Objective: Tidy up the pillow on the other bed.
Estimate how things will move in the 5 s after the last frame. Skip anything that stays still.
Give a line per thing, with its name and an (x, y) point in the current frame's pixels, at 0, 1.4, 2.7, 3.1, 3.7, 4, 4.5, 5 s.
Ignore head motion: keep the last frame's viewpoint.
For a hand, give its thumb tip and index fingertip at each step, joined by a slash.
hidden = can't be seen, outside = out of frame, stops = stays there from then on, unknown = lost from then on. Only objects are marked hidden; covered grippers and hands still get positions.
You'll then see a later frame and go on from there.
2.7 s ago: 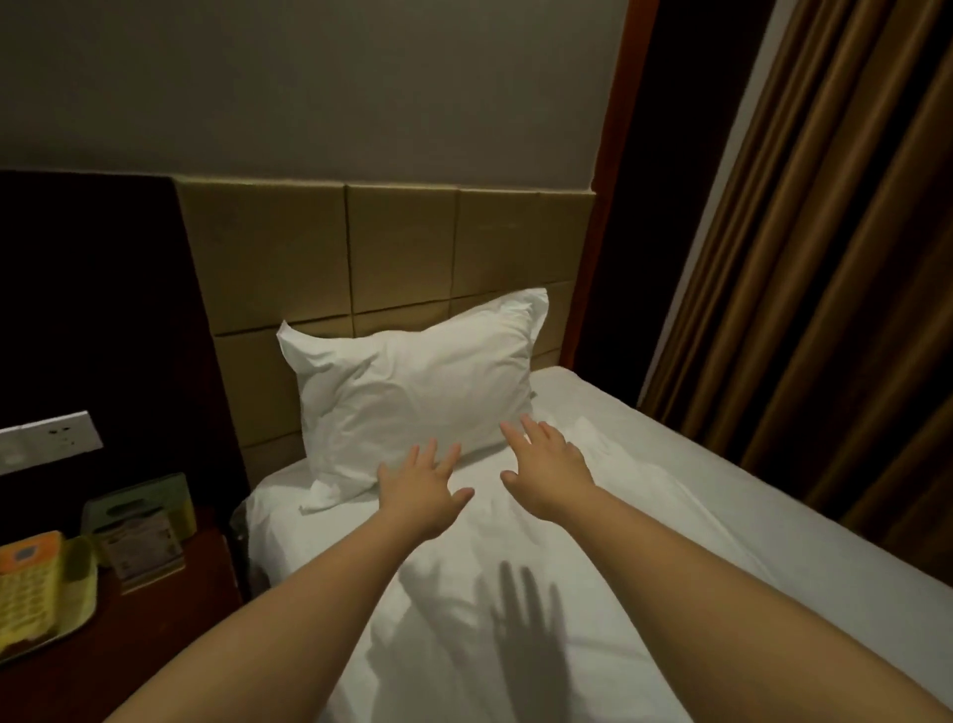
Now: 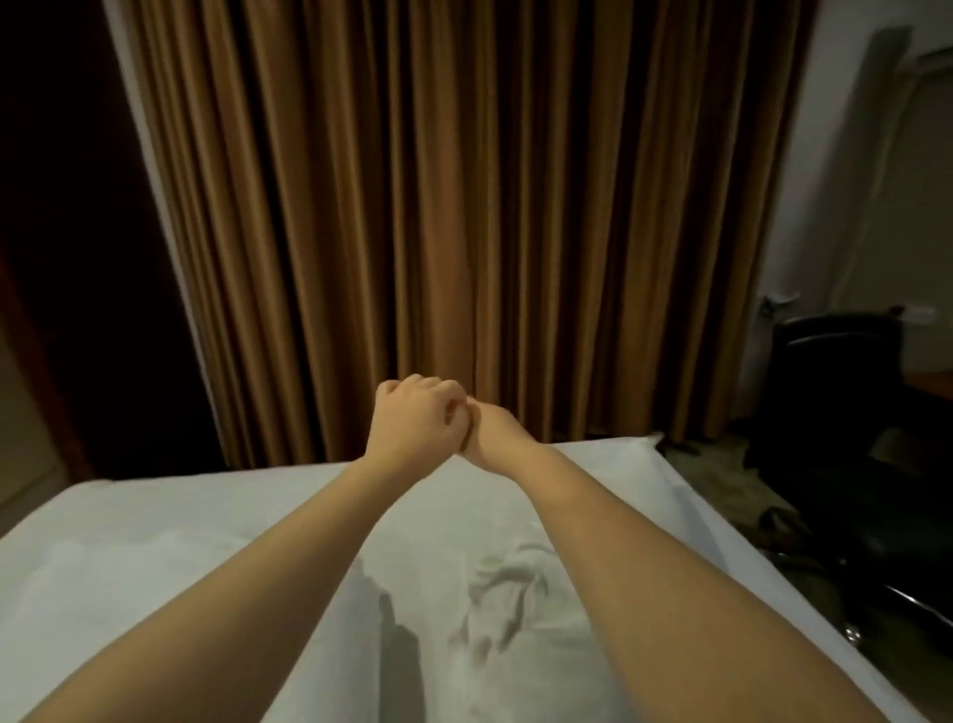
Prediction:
white pillow: (194, 634) (194, 634) outside outside outside (155, 699) (76, 641) outside
left hand: (460, 395)/(465, 402) outside outside outside outside outside outside outside
right hand: (445, 434)/(447, 409) outside unknown

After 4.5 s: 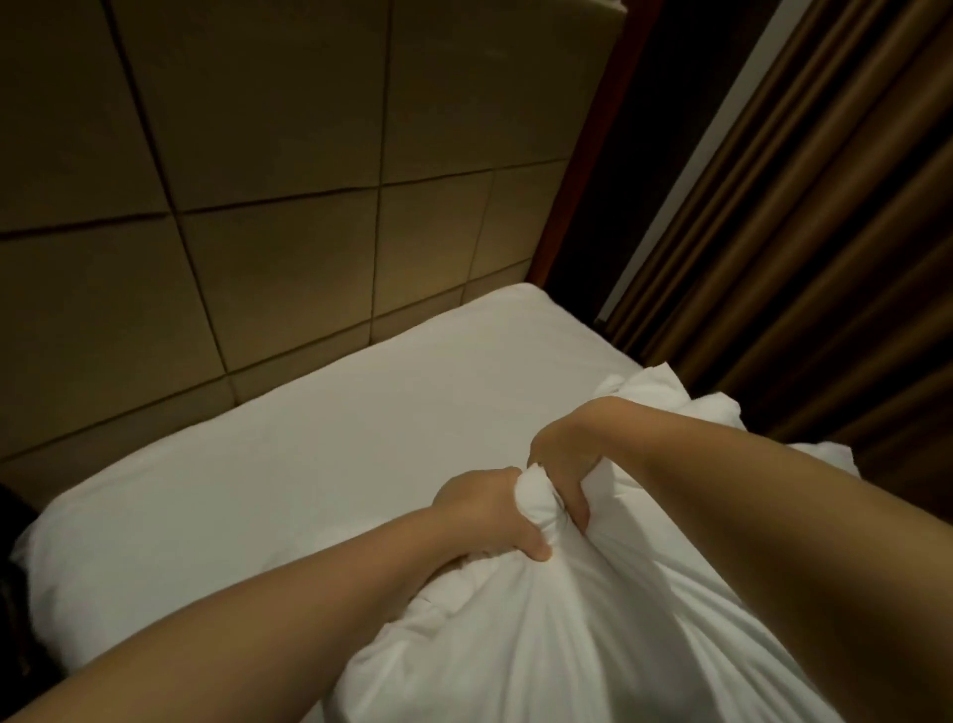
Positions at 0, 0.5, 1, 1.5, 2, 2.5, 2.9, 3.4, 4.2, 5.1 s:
white pillow: (603, 611) (352, 350) (339, 364) (347, 369) (346, 385) (348, 378) (386, 393) stops
left hand: (550, 548)/(534, 495) (326, 319)/(331, 305) (302, 315)/(289, 299) (315, 331)/(314, 327) (316, 341)/(316, 338) (316, 351)/(311, 337) (398, 578)/(390, 506) outside outside outside
right hand: (584, 528)/(540, 495) (333, 304)/(329, 292) (330, 271)/(347, 289) (346, 302)/(345, 314) (352, 326)/(349, 333) (401, 339)/(408, 343) (469, 509)/(487, 465) outside outside outside

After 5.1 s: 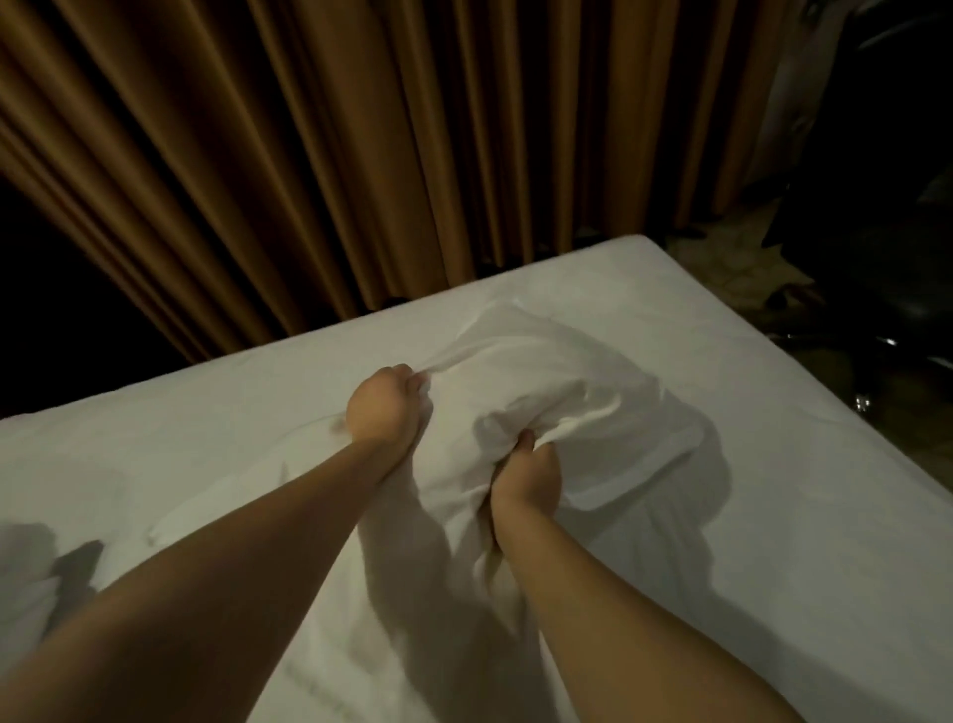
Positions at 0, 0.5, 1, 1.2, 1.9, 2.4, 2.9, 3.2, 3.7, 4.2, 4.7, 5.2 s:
white pillow with flanged edges: (439, 507) outside outside outside outside outside stops
white pillow: (22, 596) (22, 596) (22, 596) (22, 596) (22, 596) (22, 596) outside outside outside outside outside outside
left hand: (413, 369)/(409, 391) outside unknown
right hand: (533, 430)/(526, 441) outside unknown

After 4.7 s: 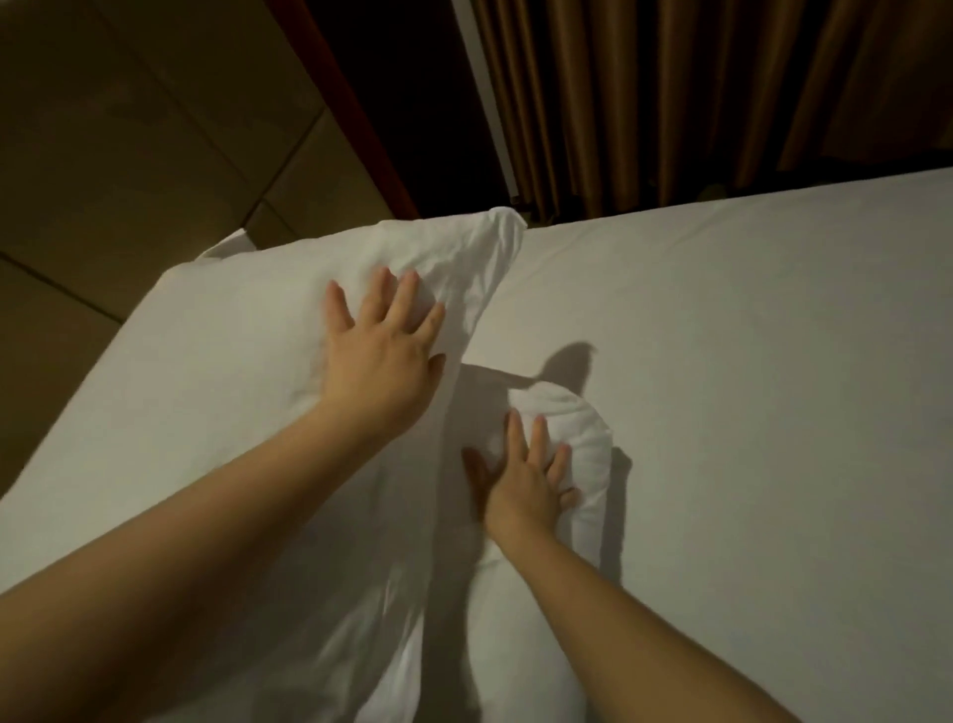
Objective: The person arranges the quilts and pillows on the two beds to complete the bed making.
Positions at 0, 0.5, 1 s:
left hand: (451, 344)/(446, 285) (486, 385)/(481, 335) (496, 402)/(499, 357)
right hand: (472, 444)/(512, 407) (479, 436)/(508, 391) (518, 432)/(540, 388)

